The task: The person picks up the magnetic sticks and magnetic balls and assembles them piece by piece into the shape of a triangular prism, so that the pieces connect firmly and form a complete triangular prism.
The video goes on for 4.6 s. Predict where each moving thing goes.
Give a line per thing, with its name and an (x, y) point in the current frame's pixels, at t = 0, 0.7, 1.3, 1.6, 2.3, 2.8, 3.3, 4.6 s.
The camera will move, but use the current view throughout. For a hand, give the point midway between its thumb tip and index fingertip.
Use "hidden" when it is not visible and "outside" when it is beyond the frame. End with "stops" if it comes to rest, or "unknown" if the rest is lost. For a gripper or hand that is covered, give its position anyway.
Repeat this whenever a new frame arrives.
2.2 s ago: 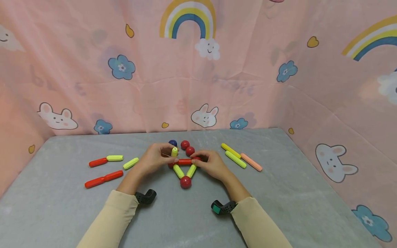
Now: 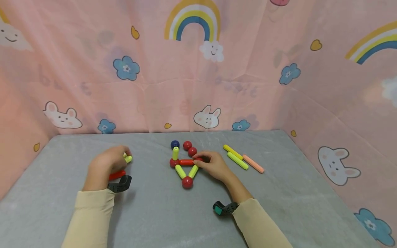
short yellow-green magnetic stick: (127, 158) (190, 172) stops
left hand: (135, 160) (199, 175) (197, 177) (198, 177) (193, 156) (180, 145) (184, 144) (183, 140)

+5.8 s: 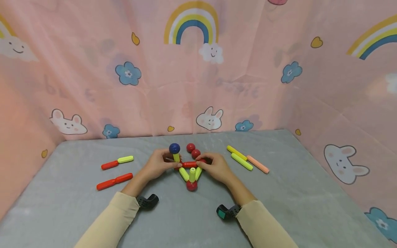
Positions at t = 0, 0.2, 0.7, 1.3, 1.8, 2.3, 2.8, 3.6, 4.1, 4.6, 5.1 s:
red magnetic ball: (195, 154) (195, 154) (199, 153) (203, 152) (205, 152) (213, 140) (197, 153) (192, 166) (191, 169) stops
right hand: (202, 161) (202, 160) (197, 157) (209, 150) (209, 149) (219, 136) (201, 152) (195, 167) (193, 171) (193, 170) (223, 148)

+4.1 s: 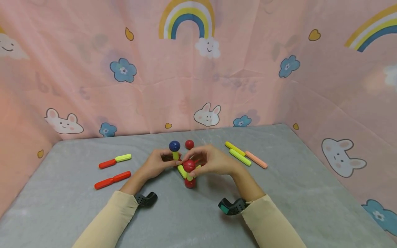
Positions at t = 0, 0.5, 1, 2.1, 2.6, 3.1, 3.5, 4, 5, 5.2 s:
magnetic stick-and-ball structure: (187, 168) (187, 168) (188, 167) (189, 169) (187, 157) (184, 159) stops
short yellow-green magnetic stick: (189, 177) (189, 177) (189, 177) (202, 176) (201, 160) hidden hidden hidden hidden hidden
blue magnetic ball: (174, 146) (174, 146) (174, 146) (174, 156) (172, 148) stops
red magnetic ball: (189, 166) (190, 168) (190, 167) (201, 167) (200, 150) hidden hidden hidden hidden hidden
long yellow-green magnetic stick: (241, 157) (241, 157) (241, 157) (230, 146) (212, 135) (188, 148) (186, 154) (188, 156) (185, 157) (185, 158)
left hand: (186, 160) (186, 159) (186, 163) (192, 173) (191, 163) stops
right hand: (192, 168) (192, 167) (221, 145) (235, 147) (215, 138) (194, 151) (193, 156) (196, 158) stops

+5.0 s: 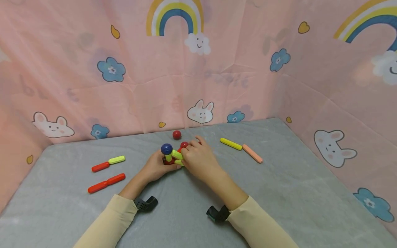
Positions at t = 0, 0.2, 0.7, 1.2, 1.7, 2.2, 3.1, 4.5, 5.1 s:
short yellow-green magnetic stick: (117, 159) (117, 159) (117, 159) (117, 159) (117, 159) (117, 159) (119, 160) (174, 133) (180, 145)
left hand: (184, 161) (184, 161) (185, 156) (184, 158) (185, 157) (184, 159) (127, 159) (183, 137) (188, 148)
right hand: (189, 158) (190, 156) (198, 159) (198, 161) stops

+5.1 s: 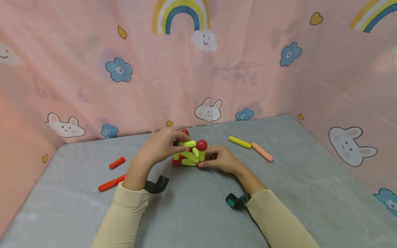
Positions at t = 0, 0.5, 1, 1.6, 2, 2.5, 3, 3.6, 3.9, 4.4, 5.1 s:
magnetic stick-and-ball structure: (190, 154) (190, 154) (189, 154) (189, 155) (184, 156) (177, 161) (180, 161) (176, 164) (175, 163) (172, 161) (170, 159)
short yellow-green magnetic stick: (202, 156) (202, 156) (202, 156) (201, 159) (193, 164) (178, 171) (177, 171) (167, 173) (165, 172) (157, 167) (155, 162)
blue magnetic ball: (176, 143) (176, 144) (176, 146) (176, 145) (170, 143) (163, 142) (165, 138) (179, 141) stops
red magnetic ball: (202, 145) (202, 146) (202, 146) (202, 150) (193, 155) (175, 162) (175, 162) (163, 163) (162, 162) hidden hidden
long yellow-green magnetic stick: (190, 156) (190, 157) (190, 157) (190, 157) (184, 159) hidden hidden (174, 161) (172, 160) (167, 161) (165, 155)
short yellow-green magnetic stick: (187, 144) (188, 146) (187, 146) (187, 148) (180, 149) (168, 150) (170, 150) (172, 153) (171, 151) (168, 146) (168, 141)
left hand: (195, 147) (195, 149) (193, 150) (192, 151) (185, 149) (170, 142) (176, 140) (189, 139) (187, 138) (181, 144) (183, 141)
right hand: (205, 161) (205, 161) (205, 162) (205, 163) (199, 166) (192, 161) (199, 156) (200, 173) (198, 175) (192, 178) (186, 175)

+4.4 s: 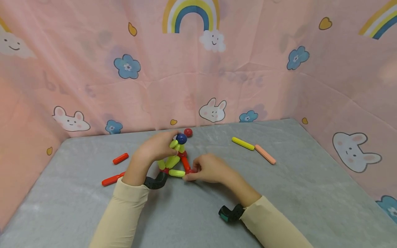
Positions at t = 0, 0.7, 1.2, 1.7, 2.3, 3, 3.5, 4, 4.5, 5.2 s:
magnetic stick-and-ball structure: (176, 160) (175, 158) (175, 157) (179, 152) stops
short yellow-green magnetic stick: (162, 165) (160, 159) (159, 156) (162, 151) (165, 145) stops
blue magnetic ball: (181, 138) (183, 138) (184, 139) (190, 137) stops
long yellow-green magnetic stick: (172, 159) (170, 153) (171, 151) (178, 145) stops
short yellow-green magnetic stick: (174, 144) (174, 140) (173, 140) (177, 136) stops
short red magnetic stick: (120, 158) (120, 158) (120, 158) (120, 158) (120, 158) (120, 158) (124, 154) (158, 150) (178, 164) (178, 165)
left hand: (186, 143) (188, 140) (187, 140) (188, 137) (175, 128) (138, 149) (139, 152) (170, 152) (189, 163) (188, 167)
right hand: (196, 177) (189, 174) (184, 174) (181, 172) (198, 152) stops

